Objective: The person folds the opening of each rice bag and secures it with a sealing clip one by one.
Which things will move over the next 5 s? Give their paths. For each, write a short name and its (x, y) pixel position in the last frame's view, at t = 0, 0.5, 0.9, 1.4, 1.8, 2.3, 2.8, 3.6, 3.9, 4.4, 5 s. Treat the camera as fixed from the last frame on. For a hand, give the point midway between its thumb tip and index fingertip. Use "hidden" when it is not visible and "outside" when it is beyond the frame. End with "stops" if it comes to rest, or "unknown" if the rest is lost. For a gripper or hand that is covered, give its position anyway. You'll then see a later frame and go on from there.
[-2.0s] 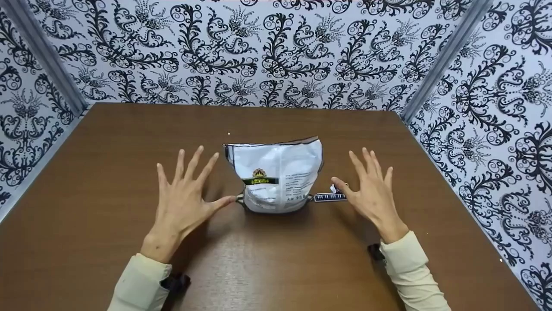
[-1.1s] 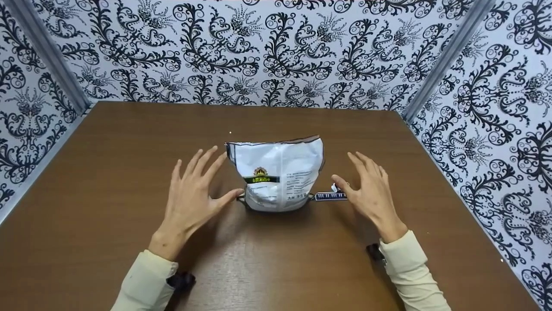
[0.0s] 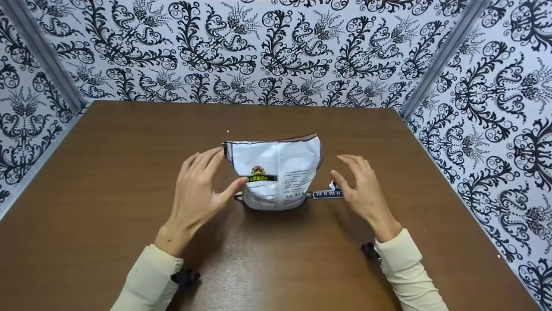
left hand: (237, 167) (234, 159) (236, 156) (238, 150) (241, 148) (253, 150) (259, 150) (265, 148) (270, 146) (277, 147) (288, 146)
right hand: (336, 167) (333, 168) (329, 170) (325, 172) (322, 172) stops

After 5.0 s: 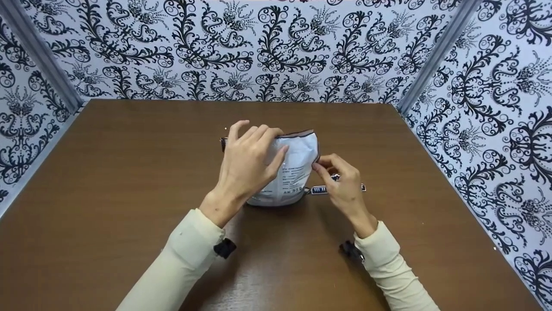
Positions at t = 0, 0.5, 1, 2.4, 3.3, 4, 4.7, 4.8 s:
left hand: (285, 142) (287, 142) (286, 142) (299, 137) stops

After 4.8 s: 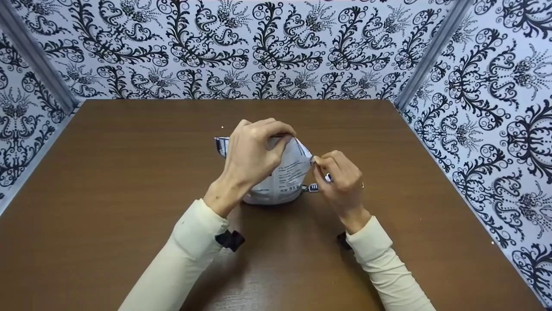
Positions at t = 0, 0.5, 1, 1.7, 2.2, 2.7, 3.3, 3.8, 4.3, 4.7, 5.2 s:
right hand: (319, 164) (321, 157) (312, 147) (302, 148) (301, 149) (302, 148) (302, 150) (305, 155) (308, 158) stops

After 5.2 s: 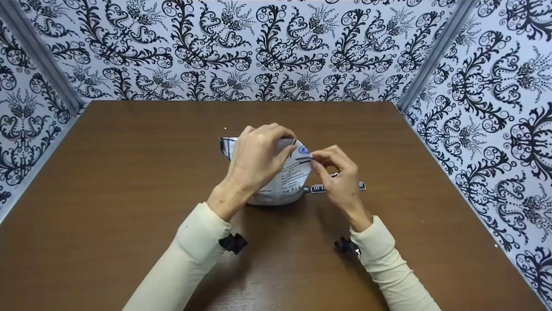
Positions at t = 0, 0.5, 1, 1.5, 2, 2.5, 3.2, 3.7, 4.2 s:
right hand: (312, 161) (312, 161) (313, 163) (314, 163) (324, 158) (327, 168) (330, 176) (332, 179) (334, 181)

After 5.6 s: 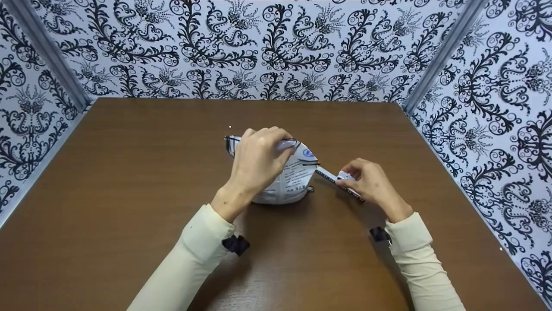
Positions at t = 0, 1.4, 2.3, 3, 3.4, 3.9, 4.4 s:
piano-pattern sealing clip: (340, 181) (338, 172) (337, 178) (333, 175) stops

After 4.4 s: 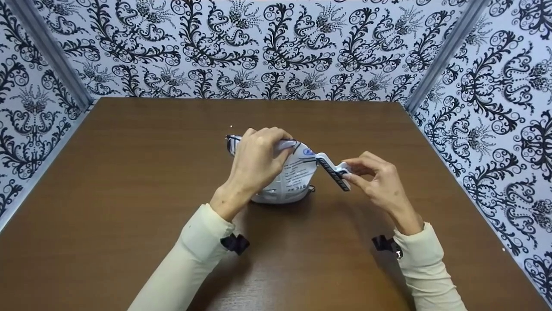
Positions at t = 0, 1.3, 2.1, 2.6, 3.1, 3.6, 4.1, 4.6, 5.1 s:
piano-pattern sealing clip: (335, 171) (330, 167) (328, 164) (327, 163) (327, 162) (324, 161) (322, 160) (321, 158) (319, 157)
right hand: (344, 174) (340, 169) (339, 167) (338, 165) (337, 165) (334, 163) (332, 162) stops

